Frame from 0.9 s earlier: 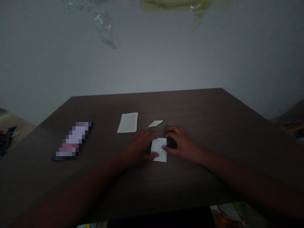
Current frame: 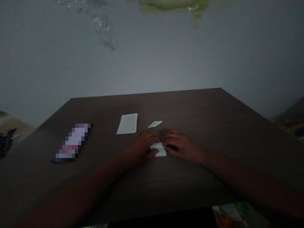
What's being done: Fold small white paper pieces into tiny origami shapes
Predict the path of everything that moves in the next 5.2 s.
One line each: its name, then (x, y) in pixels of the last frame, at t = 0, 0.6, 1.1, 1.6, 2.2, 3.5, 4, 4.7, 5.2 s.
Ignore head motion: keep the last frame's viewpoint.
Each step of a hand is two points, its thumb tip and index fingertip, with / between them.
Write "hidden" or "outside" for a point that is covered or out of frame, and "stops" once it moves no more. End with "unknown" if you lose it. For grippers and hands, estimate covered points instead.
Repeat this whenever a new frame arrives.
left hand: (155, 150)/(160, 144) (156, 155)/(161, 148) (157, 155)/(161, 152) (157, 155)/(161, 153) (157, 155)/(160, 155) (156, 156)/(160, 156) (156, 157)/(160, 157) (156, 157)/(160, 160) (156, 157)/(160, 158)
right hand: (163, 148)/(161, 149) (165, 152)/(162, 152) (165, 152)/(162, 155) (166, 152)/(163, 155) (166, 154)/(163, 155) (167, 155)/(164, 159) (169, 158)/(163, 160) (171, 160)/(166, 161) (171, 159)/(167, 162)

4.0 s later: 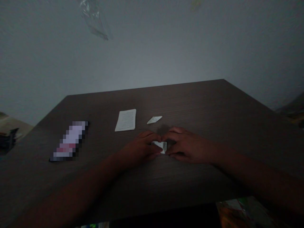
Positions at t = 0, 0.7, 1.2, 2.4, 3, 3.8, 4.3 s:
left hand: (157, 153)/(160, 153) (156, 154)/(161, 157) (156, 153)/(160, 154) (156, 149)/(159, 148) (159, 152)/(161, 142) (159, 150)/(164, 143) (159, 148)/(165, 143)
right hand: (169, 155)/(164, 156) (172, 156)/(166, 157) (172, 155)/(167, 158) (167, 144)/(166, 149) (168, 139)/(168, 135) (167, 137)/(170, 134) (164, 151)/(167, 145)

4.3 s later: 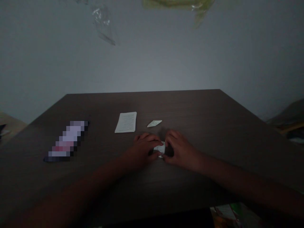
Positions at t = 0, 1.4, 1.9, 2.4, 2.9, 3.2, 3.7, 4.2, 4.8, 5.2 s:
left hand: (157, 152)/(163, 147) (158, 154)/(163, 147) (157, 154)/(162, 147) (157, 154)/(163, 148) (155, 153)/(163, 147) (155, 153)/(163, 148) (155, 153)/(163, 147) (152, 155)/(160, 146) (154, 147)/(157, 144) (155, 145)/(156, 140)
right hand: (162, 155)/(165, 149) (163, 153)/(166, 147) (165, 144)/(169, 140) (165, 146)/(169, 142) (163, 157)/(166, 149) (164, 154)/(167, 147) (165, 142)/(171, 139) (165, 144)/(165, 143) (161, 152)/(160, 151) (161, 148)/(161, 147)

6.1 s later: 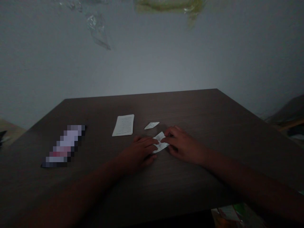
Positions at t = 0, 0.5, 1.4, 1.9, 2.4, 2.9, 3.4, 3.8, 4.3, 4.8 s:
left hand: (154, 155)/(159, 152) (151, 154)/(158, 154) (150, 159)/(160, 159) (149, 156)/(156, 155) (148, 154)/(155, 155) (149, 154)/(156, 155) (150, 150)/(159, 146) (149, 152)/(158, 149) (150, 152)/(158, 149) (151, 152)/(157, 144)
right hand: (168, 145)/(160, 145) (165, 149)/(163, 151) (163, 148)/(162, 150) (165, 152)/(159, 147) (163, 157)/(157, 145) (162, 158)/(157, 144) (161, 157)/(156, 143) (162, 155)/(156, 144) stops

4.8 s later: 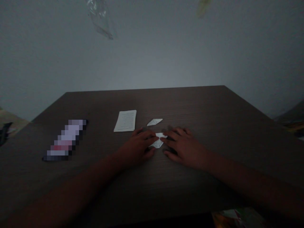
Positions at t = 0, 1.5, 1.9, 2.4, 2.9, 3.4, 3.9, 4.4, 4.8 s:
right hand: (164, 151)/(158, 140) (163, 155)/(157, 150) (163, 155)/(158, 149) (163, 156)/(157, 149) (166, 154)/(158, 150) (168, 151)/(158, 148) (167, 153)/(158, 145) stops

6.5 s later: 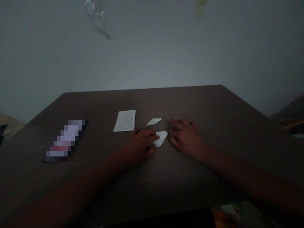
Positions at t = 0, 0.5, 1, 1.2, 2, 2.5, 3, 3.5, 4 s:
left hand: (152, 147)/(159, 140) (155, 147)/(159, 143) (156, 148)/(160, 143) (156, 148)/(160, 142) (159, 149)/(160, 144) (157, 148)/(160, 143) (155, 150)/(160, 143) stops
right hand: (171, 135)/(168, 135) (161, 146)/(160, 134) (168, 135)/(168, 129) (166, 137)/(167, 130) (163, 144)/(163, 137) (168, 134)/(167, 130) (167, 136)/(166, 131) (163, 147)/(162, 138) (163, 146)/(165, 138)

